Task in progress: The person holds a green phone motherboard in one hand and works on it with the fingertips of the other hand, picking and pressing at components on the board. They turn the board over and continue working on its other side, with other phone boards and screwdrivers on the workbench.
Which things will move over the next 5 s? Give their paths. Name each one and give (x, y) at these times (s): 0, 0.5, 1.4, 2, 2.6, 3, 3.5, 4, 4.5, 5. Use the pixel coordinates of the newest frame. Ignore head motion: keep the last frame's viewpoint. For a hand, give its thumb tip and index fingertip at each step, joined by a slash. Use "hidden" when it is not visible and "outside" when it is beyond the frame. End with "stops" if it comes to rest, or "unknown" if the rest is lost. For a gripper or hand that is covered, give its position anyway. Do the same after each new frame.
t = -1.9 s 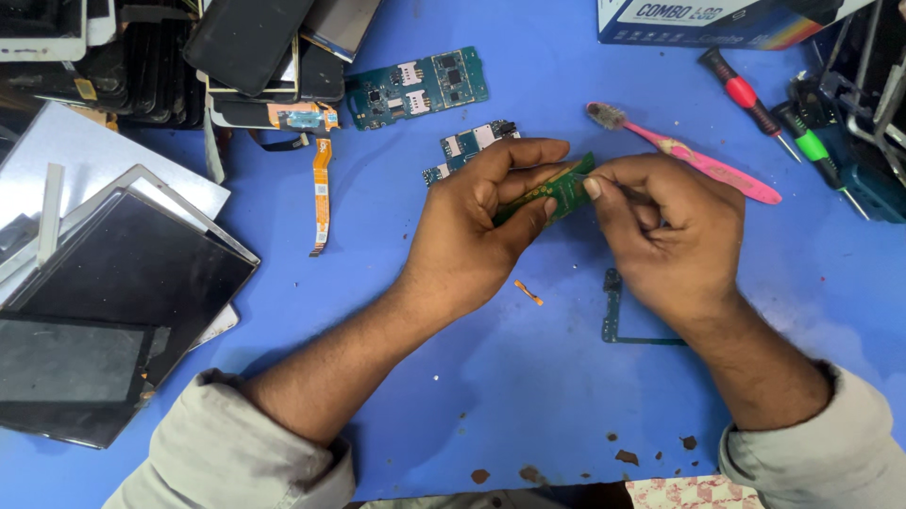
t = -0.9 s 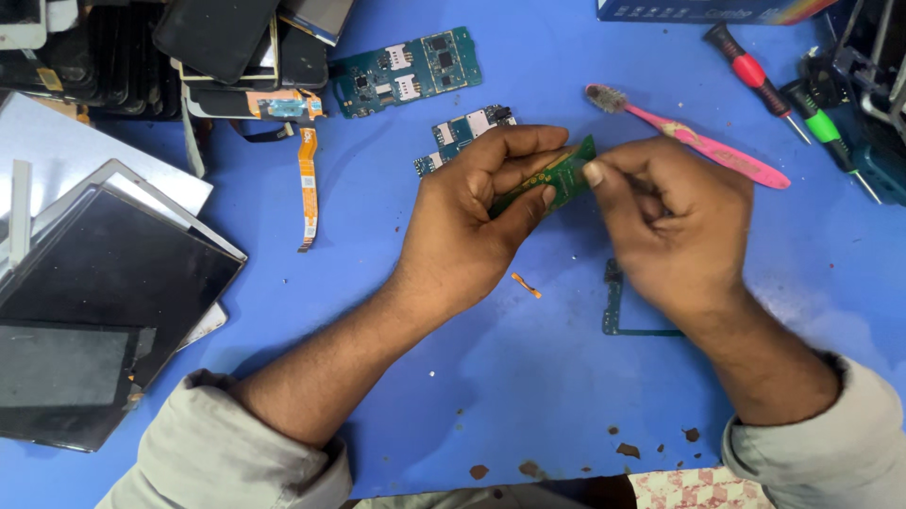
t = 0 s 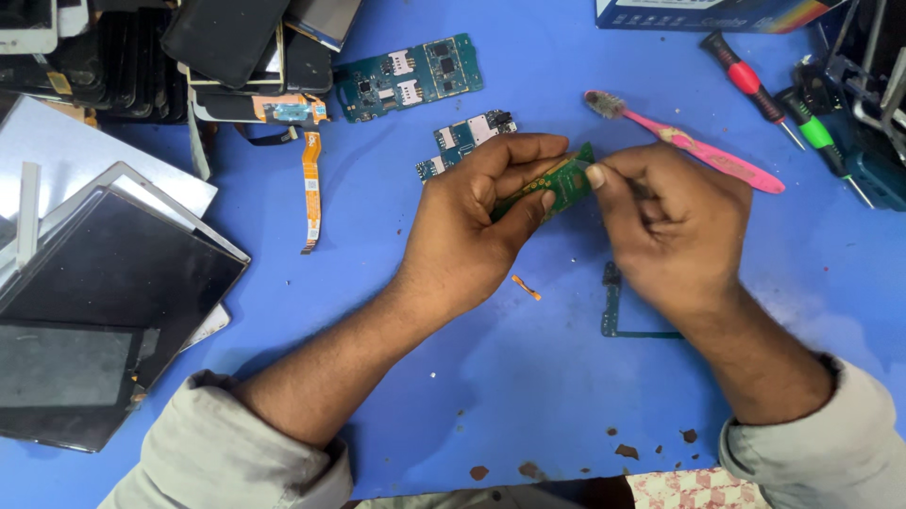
green phone motherboard: (546, 187) (543, 184) (543, 187) (538, 188) (537, 189) (538, 187) (539, 188) (554, 204) (583, 270) (537, 204)
small metal scalpel blade: hidden hidden hidden hidden hidden hidden hidden (700, 105) (731, 93) (604, 184)
left hand: (552, 197)/(559, 147) (549, 195)/(556, 146) (549, 196)/(554, 149) (541, 196)/(551, 146) (538, 200)/(547, 152) (537, 198)/(549, 149) (539, 197)/(550, 148) (550, 211)/(563, 162) (568, 278)/(599, 209) (526, 214)/(540, 162)
right hand: (594, 168)/(599, 171) (588, 178)/(595, 181) (585, 176)/(595, 177) (575, 183)/(584, 181) (580, 171)/(586, 181) (581, 175)/(584, 180) (582, 168)/(588, 175) (716, 116)/(691, 139) (732, 120)/(724, 117) (621, 170)/(630, 147)

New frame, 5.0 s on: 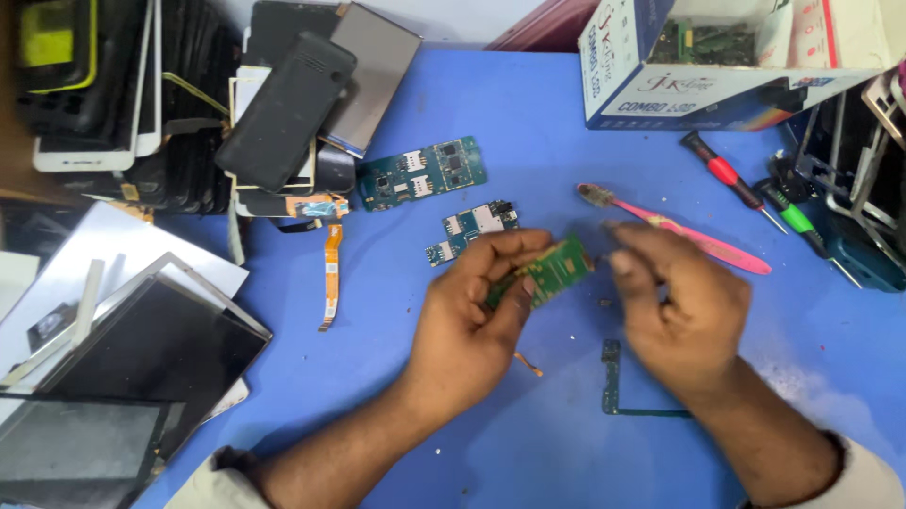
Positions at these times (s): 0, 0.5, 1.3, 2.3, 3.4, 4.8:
green phone motherboard: (539, 276) (528, 249) (531, 259) (538, 253) stops
small metal scalpel blade: (602, 259) (542, 250) (555, 253) (592, 215) (574, 238) (574, 237)
left hand: (529, 286)/(541, 237) (519, 259)/(526, 214) (524, 269)/(538, 228) (527, 261)/(536, 221) (534, 262)/(544, 220) (532, 259)/(542, 210)
right hand: (617, 247)/(624, 226) (557, 266)/(556, 252) (572, 260)/(583, 248) (601, 222)/(613, 220) (592, 246)/(594, 237) (597, 246)/(593, 241)

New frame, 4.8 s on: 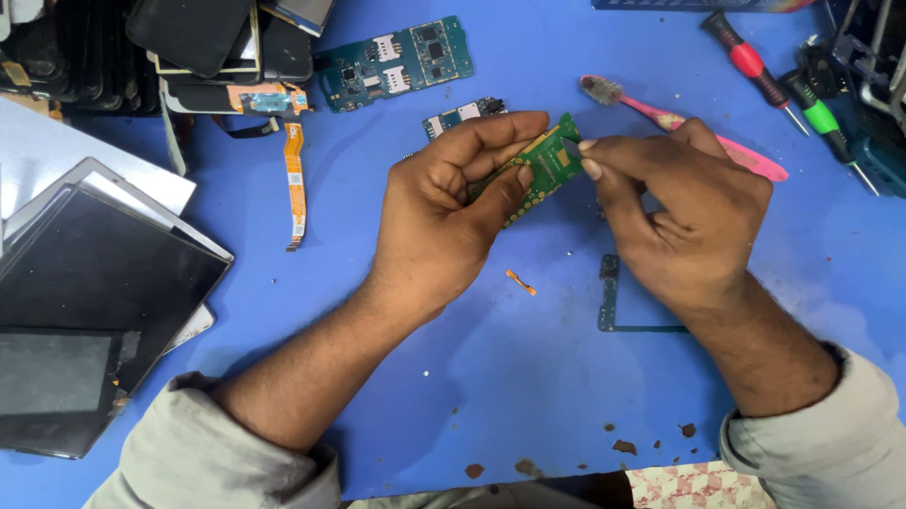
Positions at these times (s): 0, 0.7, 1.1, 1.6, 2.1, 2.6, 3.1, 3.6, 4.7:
small metal scalpel blade: (572, 147) (567, 154) (563, 161) (569, 152) (567, 152) (566, 148) (570, 150) (559, 154) (550, 167)
left hand: (524, 175)/(536, 117) (538, 177)/(548, 124) (537, 175)/(547, 123) (533, 174)/(545, 125) (537, 172)/(537, 107) (527, 161)/(544, 105) (525, 163)/(546, 137) (539, 177)/(543, 144) (543, 177)/(547, 148)
right hand: (596, 157)/(593, 150) (592, 162)/(590, 158) (592, 170)/(585, 162) (590, 170)/(589, 155) (591, 173)/(588, 159) (587, 159)/(588, 145) (585, 158)/(599, 155) (581, 163)/(580, 154) (575, 170)/(572, 158)

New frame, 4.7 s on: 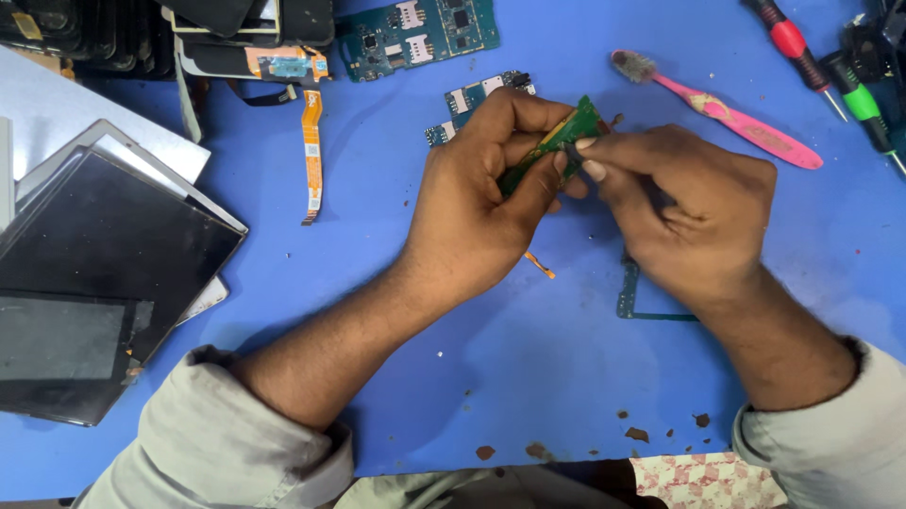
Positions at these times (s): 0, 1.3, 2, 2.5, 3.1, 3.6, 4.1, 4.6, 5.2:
right hand: (598, 152)/(596, 138) (611, 151)/(609, 138) (595, 148)/(593, 139) (611, 143)/(608, 131) (603, 153)/(600, 138) (616, 141)/(608, 131) (605, 147)/(600, 140) (582, 156)/(580, 143) (593, 152)/(595, 141)

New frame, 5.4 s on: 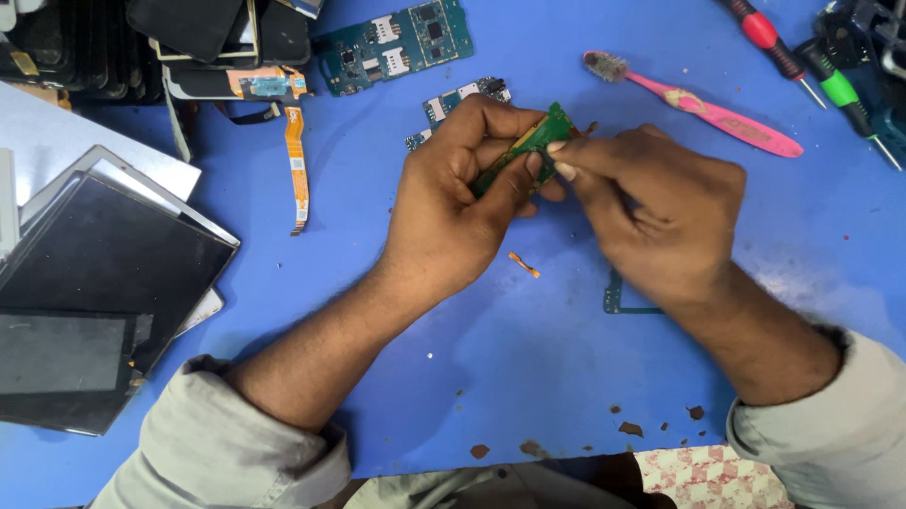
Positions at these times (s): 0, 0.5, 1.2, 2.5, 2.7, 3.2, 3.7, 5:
small metal scalpel blade: (545, 151) (549, 149) (548, 153) (566, 142) (571, 138) (568, 138) stops
right hand: (573, 159)/(568, 145) (580, 154)/(576, 140) (578, 156)/(572, 142) (584, 143)/(587, 134) (589, 148)/(593, 139) (590, 146)/(590, 140) (588, 144)/(586, 131) (584, 142)/(581, 126)

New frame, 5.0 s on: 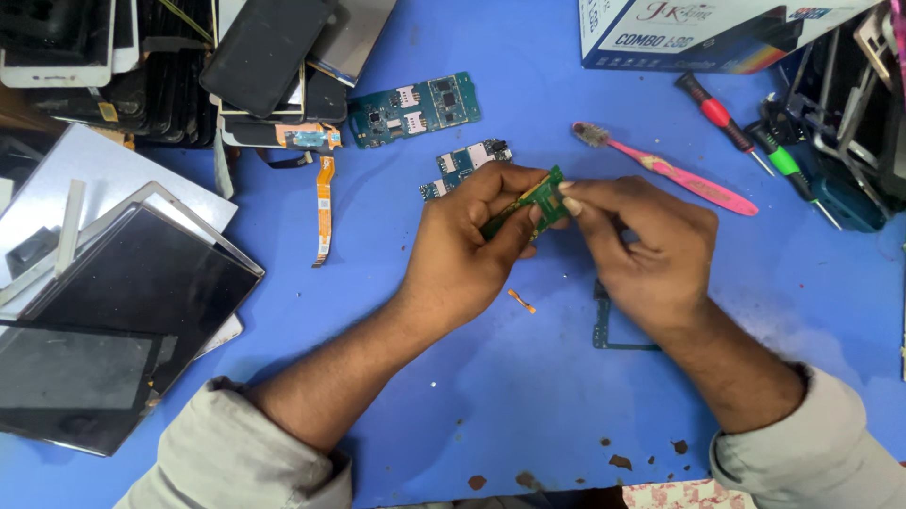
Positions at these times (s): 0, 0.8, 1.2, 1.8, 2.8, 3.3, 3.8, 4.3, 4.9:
small metal scalpel blade: (555, 191) (547, 196) (535, 204) (537, 195) hidden hidden hidden hidden (544, 200)
left hand: (537, 210)/(550, 185) (531, 210)/(542, 181) (526, 208)/(539, 178) (519, 208)/(531, 176) (522, 211)/(545, 174) (524, 209)/(547, 171) (518, 201)/(541, 167) stops
right hand: (573, 196)/(570, 182) (567, 199)/(565, 189) (560, 209)/(555, 198) (558, 204)/(556, 190) (575, 192)/(587, 199) (585, 195)/(591, 205) (572, 194)/(578, 198) (574, 185)/(583, 196) (563, 206)/(570, 209)

